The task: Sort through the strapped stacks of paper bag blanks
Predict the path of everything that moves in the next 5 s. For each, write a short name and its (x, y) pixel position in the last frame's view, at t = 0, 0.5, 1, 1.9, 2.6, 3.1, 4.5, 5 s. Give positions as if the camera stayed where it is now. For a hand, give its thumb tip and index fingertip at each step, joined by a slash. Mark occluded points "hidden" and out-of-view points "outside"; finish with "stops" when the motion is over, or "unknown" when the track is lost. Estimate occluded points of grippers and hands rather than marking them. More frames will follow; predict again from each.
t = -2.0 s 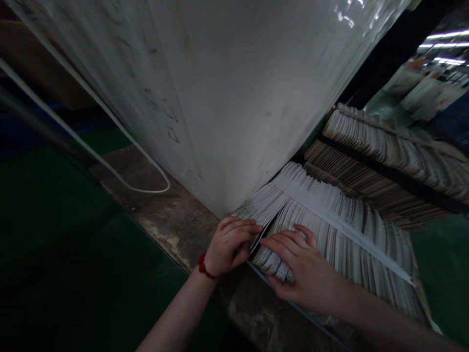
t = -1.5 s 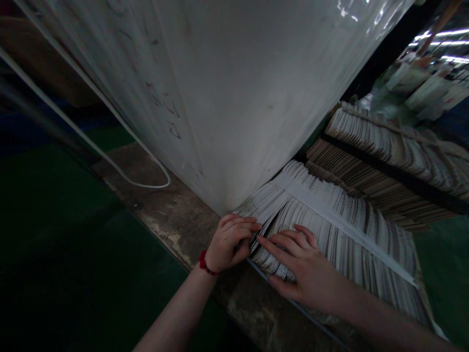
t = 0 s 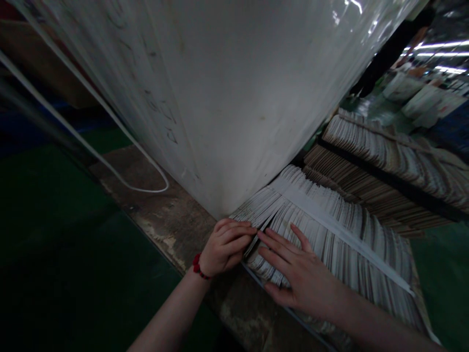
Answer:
white-strapped stack of paper bag blanks: (330, 248) (331, 249) (330, 250) (331, 257) (331, 258) (331, 253) (330, 251) (329, 248)
left hand: (242, 245)/(252, 243) (243, 248)/(256, 241) (240, 243)/(253, 239) (240, 240)/(251, 238) (240, 241)/(250, 239) (240, 242)/(248, 239) (236, 244)/(243, 239) (246, 250)/(244, 240)
right hand: (271, 281)/(259, 255) (271, 281)/(259, 253) (258, 278)/(254, 245) (267, 279)/(255, 243) (263, 278)/(256, 249) (261, 280)/(257, 249) (264, 284)/(258, 254) (267, 290)/(258, 251)

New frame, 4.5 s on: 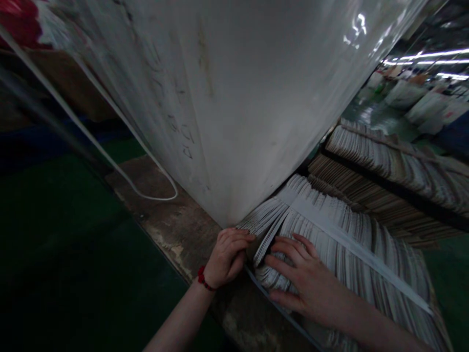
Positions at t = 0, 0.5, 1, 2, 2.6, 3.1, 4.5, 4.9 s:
left hand: (243, 253)/(250, 248) (253, 259)/(251, 249) (255, 265)/(251, 248) (253, 258)/(251, 248) (247, 252)/(251, 247) (251, 255)/(251, 249) (243, 250)/(251, 247) (242, 248)/(250, 246)
right hand: (272, 295)/(265, 264) (275, 301)/(266, 261) (274, 298)/(268, 259) (267, 291)/(266, 250) (269, 290)/(264, 254) (270, 290)/(264, 253) (264, 284)/(259, 252) (266, 284)/(259, 255)

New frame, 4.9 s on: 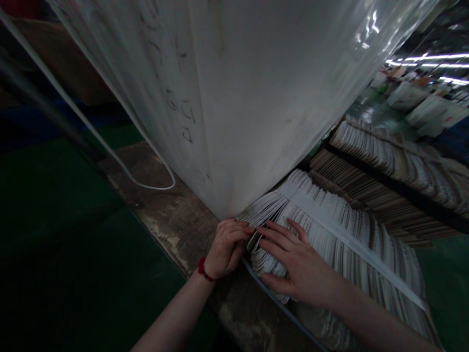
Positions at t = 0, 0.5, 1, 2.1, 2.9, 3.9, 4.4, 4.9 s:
right hand: (264, 278)/(258, 248) (264, 278)/(258, 252) (265, 276)/(258, 245) (264, 278)/(257, 247) (264, 274)/(253, 229) (263, 275)/(256, 241) (264, 276)/(256, 242) (263, 274)/(253, 238)

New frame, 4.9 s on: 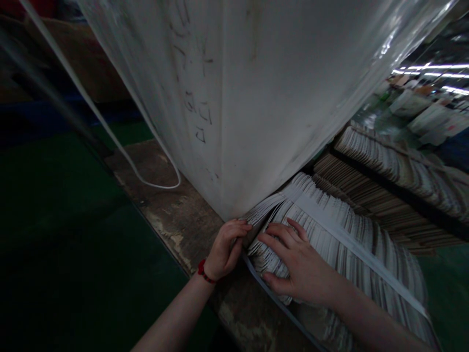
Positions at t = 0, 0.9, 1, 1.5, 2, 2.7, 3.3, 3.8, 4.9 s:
right hand: (267, 275)/(257, 239) (268, 273)/(257, 241) (268, 274)/(257, 241) (268, 275)/(258, 241) (269, 274)/(258, 240) (266, 274)/(256, 240) (267, 275)/(257, 240) (262, 273)/(254, 236) (261, 253)/(253, 237)

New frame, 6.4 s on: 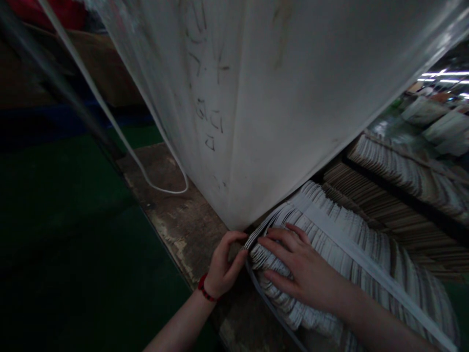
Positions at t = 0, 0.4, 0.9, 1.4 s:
white-strapped stack of paper bag blanks: (350, 275) (349, 275) (349, 273) (379, 286)
left hand: (243, 251)/(245, 238) (249, 238)/(248, 241) (246, 239)/(251, 236) unknown
right hand: (269, 275)/(258, 244) (269, 275)/(258, 244) (263, 271)/(257, 242) (303, 324)/(296, 270)

